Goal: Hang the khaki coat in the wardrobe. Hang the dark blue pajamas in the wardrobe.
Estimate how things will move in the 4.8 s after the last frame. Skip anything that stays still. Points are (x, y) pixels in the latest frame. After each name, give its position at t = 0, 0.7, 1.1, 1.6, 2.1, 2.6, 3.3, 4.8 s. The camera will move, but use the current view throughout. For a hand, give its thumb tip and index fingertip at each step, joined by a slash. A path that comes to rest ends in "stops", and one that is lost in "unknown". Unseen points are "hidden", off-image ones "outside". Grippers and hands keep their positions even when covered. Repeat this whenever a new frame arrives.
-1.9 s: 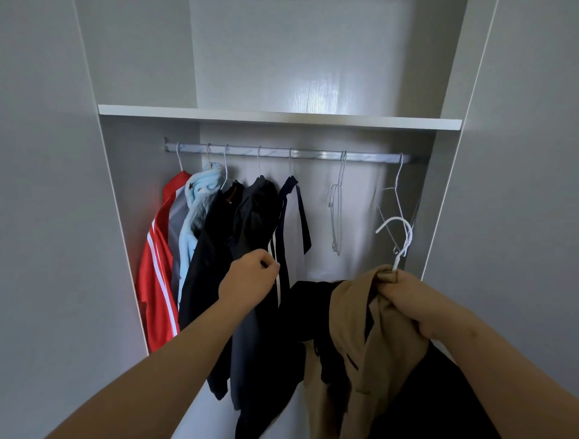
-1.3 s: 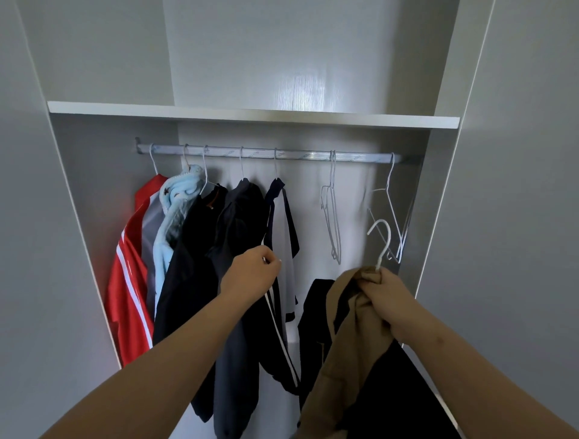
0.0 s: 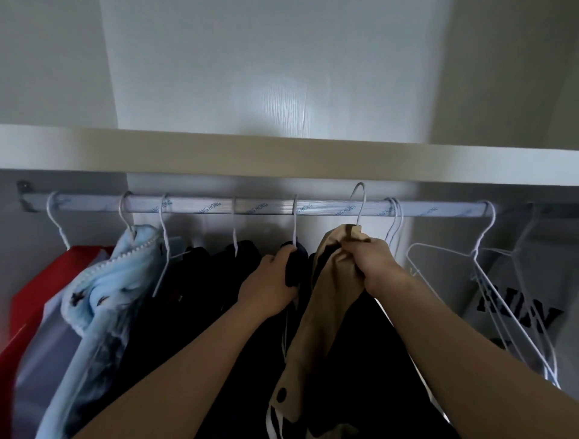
khaki and black coat on a hanger: (339, 339) (339, 332) (332, 340) (341, 361) (368, 434) outside hidden hidden
left hand: (298, 285)/(297, 245) (299, 289)/(308, 272) (299, 295)/(309, 273) (295, 293)/(299, 268) (305, 389)/(298, 340) outside unknown
right hand: (344, 240)/(340, 244) (334, 247)/(332, 257) (336, 271)/(347, 255) (358, 277)/(362, 262) (363, 401)/(369, 355) outside unknown

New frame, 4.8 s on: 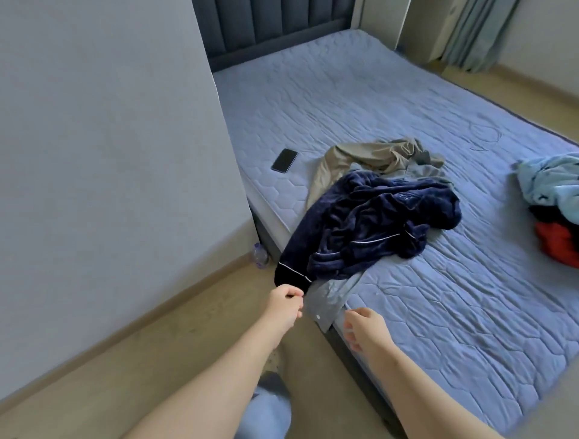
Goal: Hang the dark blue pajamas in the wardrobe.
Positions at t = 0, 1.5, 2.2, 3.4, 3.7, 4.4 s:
dark blue velvet pajama top: (371, 222) (372, 214) (377, 234) (382, 248) (383, 259) (387, 237)
left hand: (294, 297)/(303, 293) (356, 260)/(362, 260) (360, 272)/(364, 271) (390, 244)/(396, 220) (361, 259)/(366, 254) (321, 223)/(325, 222)
right hand: (349, 320)/(352, 321) (379, 268)/(385, 272) (402, 256)/(413, 241) (375, 282)/(376, 264) (414, 296)/(431, 283) (432, 263)/(421, 264)

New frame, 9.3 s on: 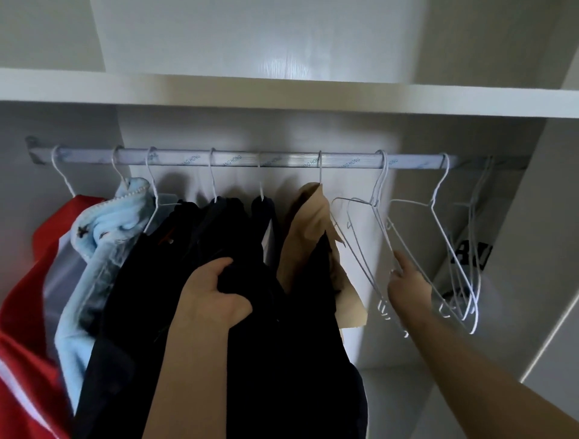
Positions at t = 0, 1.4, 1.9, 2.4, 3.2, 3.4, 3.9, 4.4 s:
dark blue velvet pajama top: (285, 367) hidden outside hidden hidden hidden outside outside
white wire hanger: (373, 240) (343, 274) outside hidden hidden hidden hidden hidden
white wire hanger: (382, 235) (401, 261) stops
right hand: (399, 273)/(396, 248) (386, 317)/(383, 312) (423, 438)/outside outside unknown

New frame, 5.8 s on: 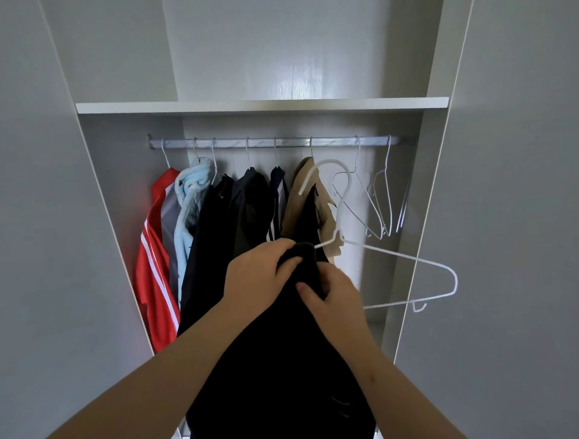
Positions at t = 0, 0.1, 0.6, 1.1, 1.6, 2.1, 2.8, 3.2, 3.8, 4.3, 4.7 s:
dark blue velvet pajama top: (280, 362) (278, 356) (236, 337) (243, 343) (271, 363) (294, 365) (283, 353) (285, 368) (302, 372) (312, 381) (323, 398)
white wire hanger: (348, 262) (346, 257) (285, 230) (250, 254) (293, 253) (331, 252) (294, 230) (299, 247) (296, 246) (337, 255) (359, 297)
left hand: (301, 249)/(298, 241) (296, 246)/(292, 233) (230, 213)/(227, 202) (206, 242)/(202, 244) (252, 261)/(252, 257) (259, 265)/(250, 253) (264, 235)/(235, 254) (268, 250)/(246, 260) (257, 252)/(233, 280) (280, 270)/(243, 287) (295, 291)/(289, 285)
right hand: (299, 279)/(300, 272) (296, 290)/(297, 289) (334, 332)/(342, 334) (349, 314)/(359, 310) (336, 282)/(333, 274) (360, 270)/(359, 267) (369, 272)/(379, 238) (350, 256)/(372, 280) (346, 250)/(368, 268) (353, 255)/(382, 278) (345, 308)/(366, 310)

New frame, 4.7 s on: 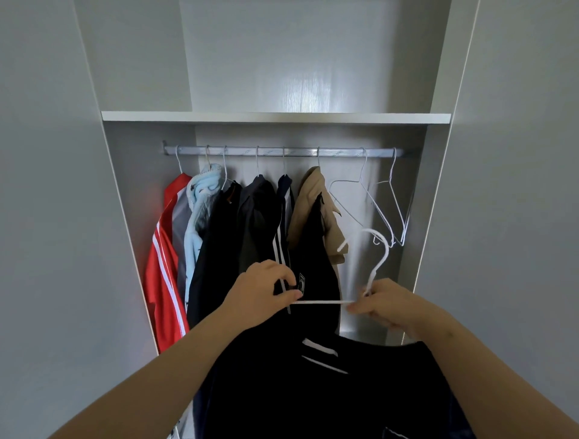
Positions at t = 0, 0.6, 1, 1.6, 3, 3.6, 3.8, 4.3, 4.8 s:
khaki and black coat on a hanger: (315, 249) (315, 249) (315, 249) (307, 196) (306, 196) (309, 211) (310, 209) (306, 209) (309, 237)
dark blue velvet pajama top: (326, 394) (408, 409) (420, 371) (363, 244) (342, 241) (349, 242) (354, 242) (344, 244) (345, 272)
white wire hanger: (362, 299) (410, 321) (407, 277) (360, 193) (338, 178) (350, 177) (360, 179) (339, 177) (339, 178)
left hand: (301, 292)/(296, 286) (328, 277)/(329, 284) (346, 254)/(346, 261) (327, 187)/(332, 188) (326, 207)/(329, 208) (314, 212)/(320, 213) (304, 215)/(312, 213) (319, 212)/(321, 209) (326, 241)/(325, 236)
right hand: (348, 309)/(368, 311) (403, 324)/(411, 338) (399, 280)/(393, 282) (358, 200)/(356, 195) (342, 209)/(343, 206) (359, 200)/(359, 205) (364, 200)/(365, 205) (344, 211)/(346, 207) (344, 242)/(348, 234)

